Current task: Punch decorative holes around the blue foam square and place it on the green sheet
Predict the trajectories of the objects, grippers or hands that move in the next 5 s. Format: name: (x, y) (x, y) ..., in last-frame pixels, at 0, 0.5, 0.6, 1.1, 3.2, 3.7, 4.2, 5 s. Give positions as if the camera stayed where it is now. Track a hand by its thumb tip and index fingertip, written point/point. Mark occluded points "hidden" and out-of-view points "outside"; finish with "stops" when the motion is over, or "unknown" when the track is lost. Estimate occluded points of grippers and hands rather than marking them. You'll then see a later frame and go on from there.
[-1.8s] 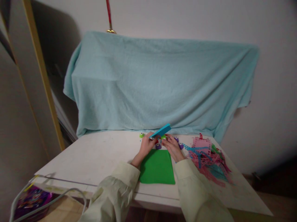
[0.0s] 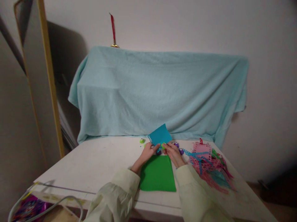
green craft punch: (163, 146) (164, 147) (164, 148) (164, 145) (163, 147) (163, 147) (163, 146) (169, 144)
right hand: (164, 145)/(164, 146) (164, 147)/(164, 146) (164, 147)/(164, 146) (166, 143)/(165, 144) (164, 145)/(165, 147) (164, 145)/(165, 147) (164, 144)/(165, 147) (173, 137)/(167, 142)

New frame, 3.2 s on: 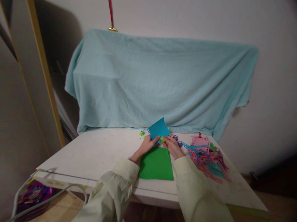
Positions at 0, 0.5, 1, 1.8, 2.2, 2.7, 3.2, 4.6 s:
green craft punch: (162, 139) (162, 140) (162, 138) (168, 136) stops
right hand: (163, 138)/(164, 140) (163, 137)/(165, 140) (163, 137)/(164, 139) (173, 130)/(167, 135) (173, 130)/(167, 135) (173, 130)/(168, 136) (173, 130)/(169, 137) (170, 132)/(166, 135)

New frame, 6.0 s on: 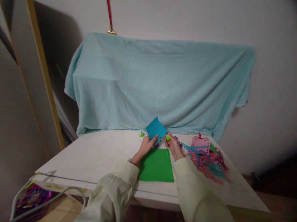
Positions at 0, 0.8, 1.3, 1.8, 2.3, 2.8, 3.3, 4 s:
right hand: (169, 133)/(166, 137) (168, 133)/(165, 141) stops

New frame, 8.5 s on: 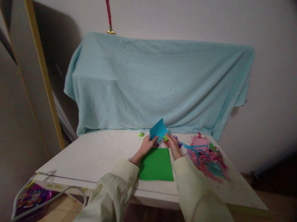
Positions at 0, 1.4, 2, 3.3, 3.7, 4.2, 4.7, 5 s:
blue foam square: (159, 131) (159, 131) (157, 130) (156, 129) (156, 127) (153, 126) (147, 122) (147, 120)
green craft punch: (166, 138) (164, 139) (168, 137) hidden (163, 142) stops
left hand: (158, 137)/(157, 143) (158, 138)/(156, 144) (157, 136)/(157, 140) (155, 133)/(155, 139) (157, 135)/(156, 140) (152, 133)/(151, 137) (145, 129)/(145, 132) (148, 130)/(148, 131)
right hand: (167, 134)/(165, 139) (164, 136)/(164, 141) (171, 133)/(167, 137) (164, 138)/(165, 137) (159, 142)/(159, 141) (175, 135)/(174, 132) (172, 137)/(169, 135) (171, 137)/(168, 135)

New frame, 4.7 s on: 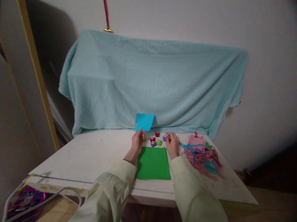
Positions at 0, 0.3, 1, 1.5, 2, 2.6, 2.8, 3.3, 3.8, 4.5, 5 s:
blue foam square: (144, 122) (144, 120) (121, 123) (112, 132) (147, 124) (148, 124) (151, 125) (153, 126) (152, 127) (153, 128) (154, 129)
purple craft punch: (176, 144) (176, 144) (176, 144) (176, 144) (177, 142) (168, 135) (160, 138) stops
left hand: (143, 129)/(143, 132) (146, 130)/(145, 130) (130, 128)/(128, 129) (126, 126)/(127, 130) (148, 132)/(146, 133) (151, 132)/(150, 139) (153, 133)/(151, 138) (153, 134)/(153, 138) (155, 135)/(153, 140) stops
right hand: (169, 137)/(166, 134) (169, 137)/(166, 135) (188, 135)/(187, 131) (192, 137)/(187, 133) (175, 142)/(178, 143) (166, 136)/(167, 132) (159, 140)/(160, 134) (158, 139)/(157, 138) (160, 138)/(158, 138) (157, 141)/(157, 137) (159, 138)/(158, 138)

